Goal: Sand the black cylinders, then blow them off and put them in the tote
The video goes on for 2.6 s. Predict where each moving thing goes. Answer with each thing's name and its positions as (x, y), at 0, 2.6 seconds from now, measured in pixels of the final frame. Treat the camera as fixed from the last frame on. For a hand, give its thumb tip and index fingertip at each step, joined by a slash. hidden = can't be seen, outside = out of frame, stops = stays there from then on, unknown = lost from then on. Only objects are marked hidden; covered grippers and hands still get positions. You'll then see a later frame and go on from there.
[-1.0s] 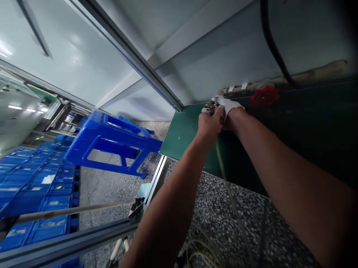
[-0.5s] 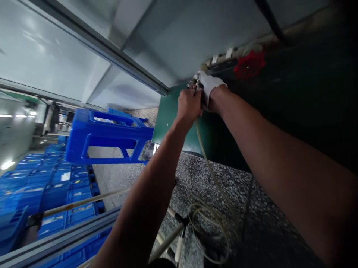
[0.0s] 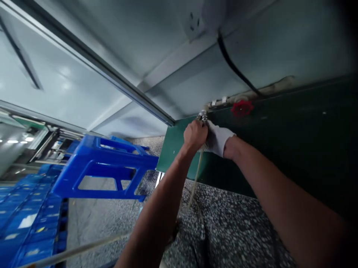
translucent air hose with metal coupling: (197, 171) (203, 192)
left hand: (205, 124)/(207, 130) (210, 136)/(206, 147)

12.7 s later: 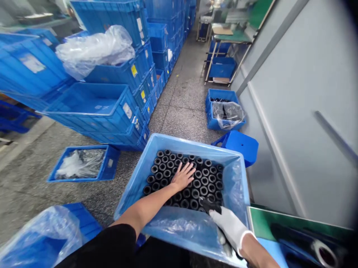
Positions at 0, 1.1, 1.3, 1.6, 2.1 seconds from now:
black air blow gun: (210, 206) hidden hidden (236, 228) (249, 212)
left hand: (191, 178)/(193, 169) (165, 171)/(165, 161) (164, 170)/(163, 159) (182, 201)/(189, 192) (195, 221)/(206, 222)

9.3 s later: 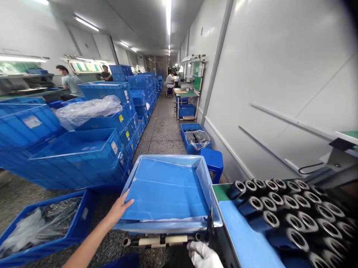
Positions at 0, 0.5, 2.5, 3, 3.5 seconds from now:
black air blow gun: (210, 225) (210, 225) (242, 207) (194, 169) (206, 152)
pair of black cylinders: hidden hidden (224, 156) (193, 144) (172, 145)
left hand: (136, 197)/(135, 186) (161, 198)/(166, 190) (220, 157)/(227, 158) (189, 146)/(191, 140) (172, 148)/(174, 146)
right hand: (191, 252)/(187, 247) (196, 267)/(193, 263) (238, 213)/(241, 210) (201, 166)/(201, 173) (195, 160)/(194, 174)

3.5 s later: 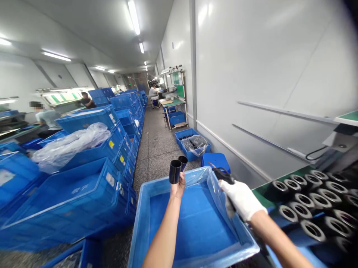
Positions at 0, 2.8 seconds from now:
pair of black cylinders: (178, 168) (208, 181)
left hand: (178, 172)/(181, 169) (198, 232)/(200, 220)

